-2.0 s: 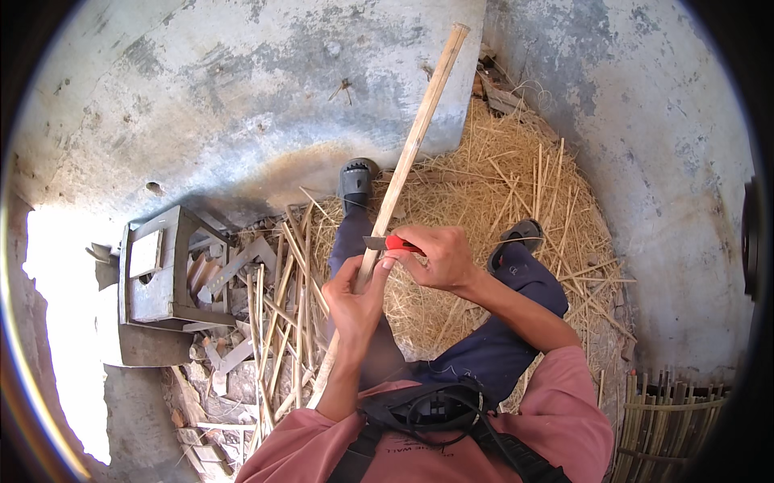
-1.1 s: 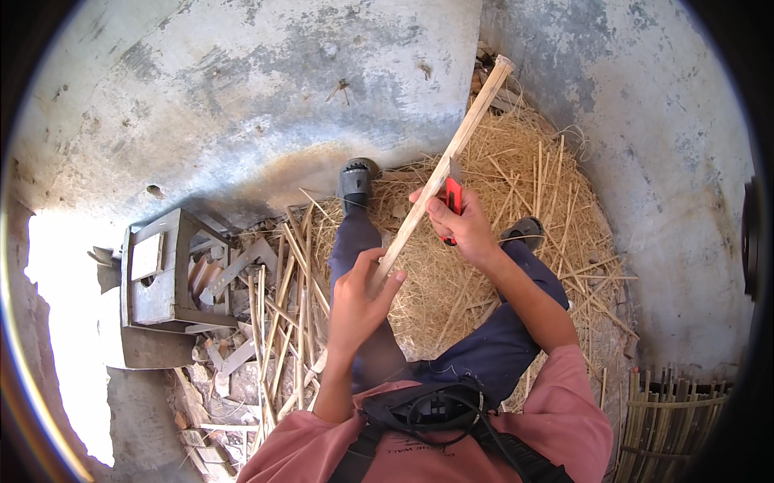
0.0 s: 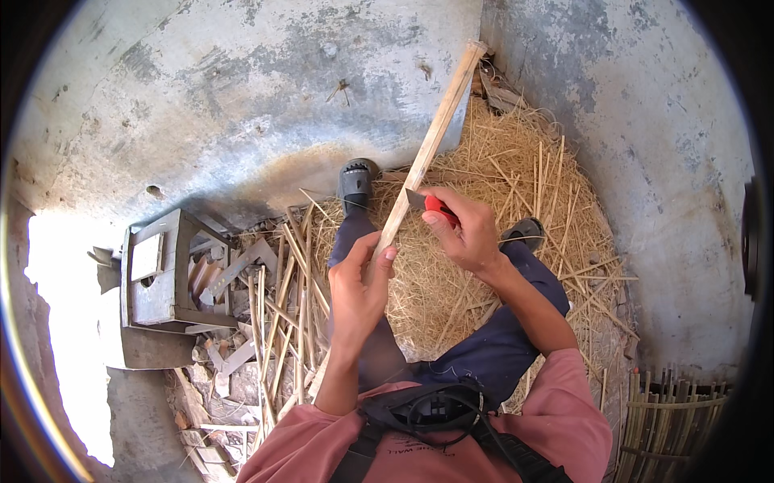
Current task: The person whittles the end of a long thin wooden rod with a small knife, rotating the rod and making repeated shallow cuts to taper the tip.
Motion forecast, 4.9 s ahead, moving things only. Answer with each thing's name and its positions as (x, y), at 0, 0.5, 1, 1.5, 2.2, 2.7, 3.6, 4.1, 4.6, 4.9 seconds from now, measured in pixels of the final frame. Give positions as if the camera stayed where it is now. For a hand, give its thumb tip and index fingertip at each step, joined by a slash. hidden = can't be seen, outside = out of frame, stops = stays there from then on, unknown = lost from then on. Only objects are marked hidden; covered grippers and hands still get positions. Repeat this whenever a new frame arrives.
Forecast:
long thin wooden rod: (394, 221) (386, 222) (384, 227) (383, 226) (381, 242) (384, 258) (390, 273) (388, 272) (369, 272) (375, 272)
red utility knife: (435, 206) (404, 241) (402, 243) (403, 238) (423, 206) (452, 174) (479, 147) (464, 150) (458, 187) (475, 157)
left hand: (392, 250)/(385, 237) (401, 251)/(385, 239) (397, 251)/(382, 248) (394, 247)/(382, 252) (396, 251)/(374, 270) (388, 272)/(378, 289) (391, 287)/(382, 304) (389, 286)/(382, 301) (373, 279)/(368, 290) (377, 283)/(370, 291)
right hand: (418, 219)/(421, 196) (399, 251)/(404, 237) (395, 253)/(400, 240) (393, 250)/(398, 233) (416, 207)/(420, 196) (443, 178)/(447, 168) (468, 148)/(471, 145) (469, 146)/(453, 152) (442, 191)/(432, 184) (453, 159)/(462, 133)

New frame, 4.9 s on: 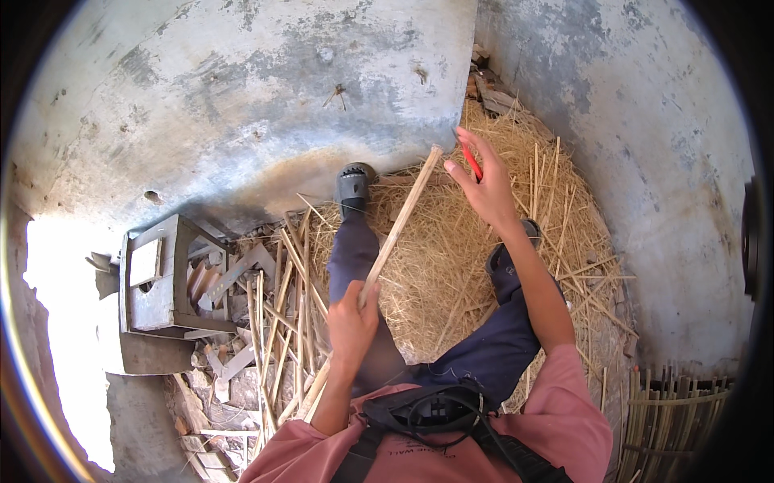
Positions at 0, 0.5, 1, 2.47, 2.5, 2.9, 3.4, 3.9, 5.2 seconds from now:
long thin wooden rod: (373, 275) (377, 279) (377, 279) (388, 267) (390, 266) (400, 267) (404, 267) (381, 229) (367, 220)
red utility knife: (470, 159) (468, 161) (464, 168) (458, 185) (457, 185) (479, 172) (493, 163) (428, 204) (380, 269)
left hand: (375, 286)/(368, 294) (378, 290)/(370, 297) (377, 291)/(369, 297) (368, 284)/(391, 315) (370, 284)/(394, 313) (394, 311)/(395, 295) (374, 323)/(375, 324) (387, 295)/(375, 270) (386, 281)/(365, 265)
right hand: (448, 162)/(456, 135) (454, 165)/(454, 164) (456, 172)/(457, 171) (431, 184)/(416, 174) (431, 185)/(416, 175) (445, 167)/(440, 166) (471, 147)/(460, 146) (422, 210)/(424, 196) (382, 278)/(381, 262)

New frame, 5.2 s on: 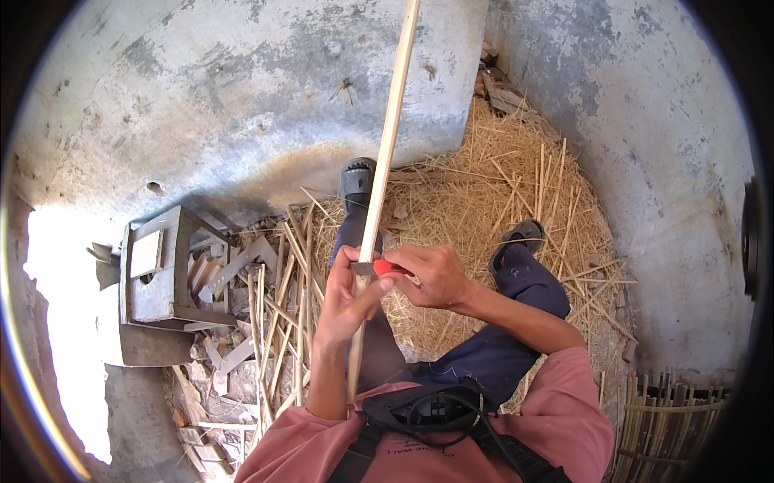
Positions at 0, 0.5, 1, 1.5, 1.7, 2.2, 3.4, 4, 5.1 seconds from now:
long thin wooden rod: (374, 217) (377, 214) (376, 214) (376, 216) (379, 229) (398, 262) (374, 221) (374, 221) (366, 218)
red utility knife: (385, 267) (387, 263) (387, 258) (391, 247) (406, 220) (475, 137) (386, 276) stops
left hand: (391, 280)/(370, 263) (390, 273)/(374, 260) (390, 271)/(377, 263) (387, 274)/(370, 273) (390, 282)/(372, 281) (394, 326)/(377, 325) (389, 285)/(364, 268) (392, 288)/(369, 276) (394, 286)/(368, 270)
right hand: (387, 276)/(386, 260) (390, 271)/(388, 256) (390, 266)/(390, 251) (390, 255)/(395, 240) (399, 233)/(403, 222) (472, 139)/(470, 136) (389, 287)/(387, 271) stops

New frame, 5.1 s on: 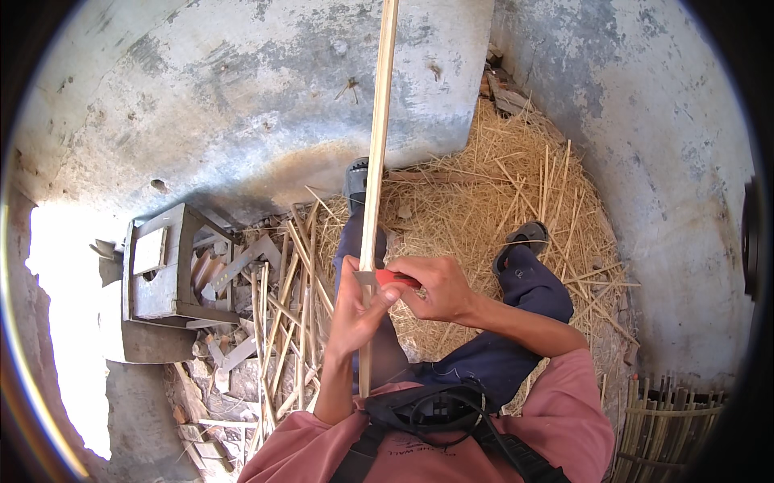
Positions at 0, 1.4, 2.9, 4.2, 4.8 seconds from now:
long thin wooden rod: (371, 217) (375, 215) (401, 238) (383, 218) (382, 219)
red utility knife: (387, 279) (388, 271) (453, 180) (396, 268) (397, 261)
left hand: (399, 286)/(373, 269) (396, 283)/(393, 271) (410, 295)/(397, 309) (404, 277)/(396, 268) (401, 271)/(399, 272)
right hand: (394, 288)/(390, 270) (392, 281)/(390, 264) (445, 186)/(451, 179) (395, 278)/(395, 259) (397, 269)/(396, 256)

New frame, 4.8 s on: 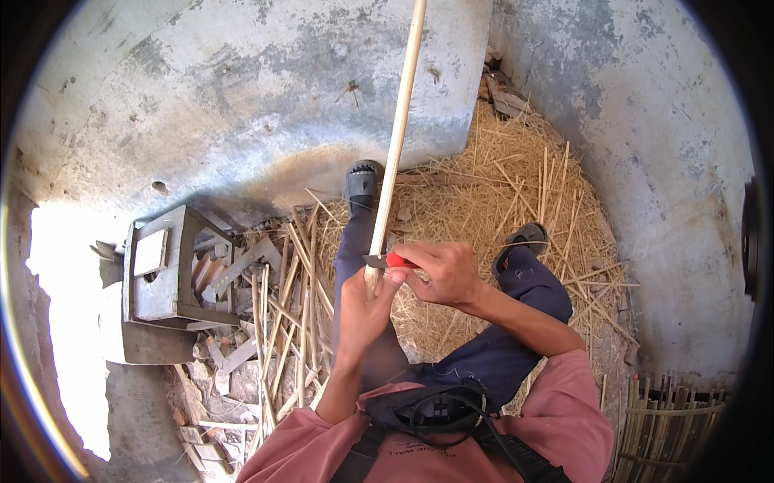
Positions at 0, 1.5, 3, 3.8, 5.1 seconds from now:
long thin wooden rod: (382, 220) (387, 237) (385, 272) (390, 277) (390, 284)
red utility knife: (397, 261) (420, 212) (443, 144) (501, 144) (486, 153)
left hand: (401, 271)/(399, 272) (396, 289)/(386, 306) (385, 335)/(369, 353) (379, 346)/(371, 347) (364, 336)/(360, 344)
right hand: (397, 269)/(396, 256) (410, 222)/(417, 209) (434, 148)/(437, 145) (518, 113)/(485, 114) (477, 153)/(477, 152)

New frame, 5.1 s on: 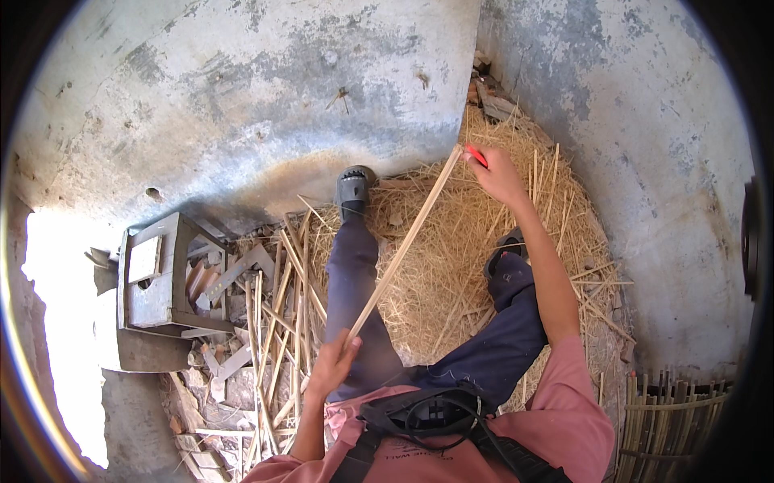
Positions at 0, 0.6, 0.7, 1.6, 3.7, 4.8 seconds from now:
long thin wooden rod: (382, 287) (369, 280) (363, 278) (375, 227) stops
red utility knife: (475, 156) (486, 149) (487, 148) (435, 207) (422, 243) (396, 268)
left hand: (358, 339)/(353, 347) (347, 334)/(354, 350) (348, 332)/(355, 347) (402, 279)/(380, 271) (397, 291)/(375, 248) (402, 278)/(381, 245)
right hand: (466, 156)/(466, 156) (467, 154)/(472, 139) (469, 150)/(474, 136) (448, 175)/(422, 183) (405, 256)/(398, 236) (391, 280)/(389, 259)

